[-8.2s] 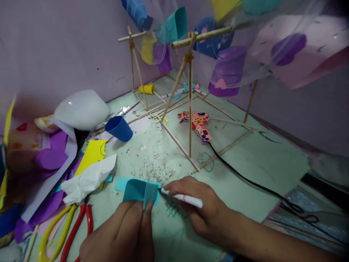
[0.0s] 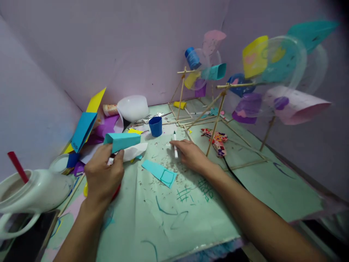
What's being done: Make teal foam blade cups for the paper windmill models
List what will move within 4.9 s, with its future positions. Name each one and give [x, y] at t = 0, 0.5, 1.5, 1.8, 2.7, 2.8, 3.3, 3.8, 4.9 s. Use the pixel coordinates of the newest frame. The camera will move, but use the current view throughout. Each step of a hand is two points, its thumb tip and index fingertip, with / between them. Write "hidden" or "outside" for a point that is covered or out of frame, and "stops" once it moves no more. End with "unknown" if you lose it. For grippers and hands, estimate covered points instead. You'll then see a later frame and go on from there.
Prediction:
teal foam tube: [123, 141] [148, 160] [152, 164] [155, 163] [157, 160] [157, 161] [156, 161] [156, 162] [165, 156]
left hand: [122, 151]/[122, 147] [140, 164]/[139, 163] [160, 163]/[148, 167] [165, 169]/[157, 174] [167, 170]/[162, 163] [167, 171]/[162, 166] [164, 170]/[160, 170] [166, 171]/[160, 179] [161, 174]/[164, 164]
right hand: [183, 154]/[169, 144] [175, 158]/[168, 142] [163, 171]/[163, 167] [162, 170]/[168, 166] [163, 171]/[169, 161] [161, 173]/[170, 163] [164, 165]/[169, 167] [162, 171]/[167, 172] [169, 170]/[163, 148]

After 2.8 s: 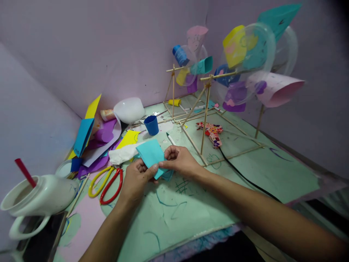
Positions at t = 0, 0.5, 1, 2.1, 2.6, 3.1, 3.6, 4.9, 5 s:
teal foam tube: [153, 157] [151, 157] [152, 158] [159, 151] [163, 157] [163, 163] [161, 168] [157, 169] [162, 165]
left hand: [162, 164]/[158, 162] [159, 164]/[156, 165] [161, 165]/[156, 173] [155, 168]/[159, 159] [159, 167]/[163, 167] [150, 166]/[154, 159] [153, 170]/[155, 167] [144, 168]/[149, 163] [160, 176]/[161, 171]
right hand: [156, 168]/[165, 158] [160, 161]/[164, 162] [159, 166]/[163, 167] [162, 163]/[157, 144] [161, 174]/[158, 152] [162, 169]/[159, 144] [161, 176]/[157, 155] [161, 179]/[151, 161] [162, 178]/[151, 160]

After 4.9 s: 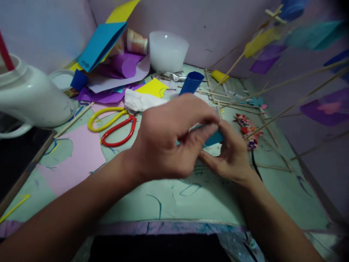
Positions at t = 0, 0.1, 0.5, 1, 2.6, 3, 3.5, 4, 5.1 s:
teal foam tube: [210, 137] [215, 135] [209, 134] hidden [203, 135] [202, 134] [220, 132] [203, 135] [198, 137]
left hand: [205, 125]/[211, 123] [212, 147]/[212, 141] [207, 145]/[202, 150] unknown
right hand: [194, 150]/[199, 122] [197, 150]/[200, 121] [215, 151]/[210, 108] [209, 148]/[193, 135] [220, 135]/[206, 124] [207, 150]/[197, 122] [202, 150]/[211, 109] [194, 147]/[210, 110] [189, 145]/[211, 113]

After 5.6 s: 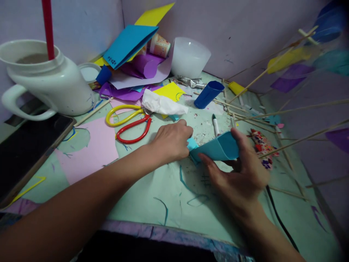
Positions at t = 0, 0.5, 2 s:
left hand: [185, 143]/[188, 140] [201, 131]/[206, 131] unknown
right hand: [203, 155]/[234, 127] [205, 157]/[233, 130] [211, 153]/[214, 134]

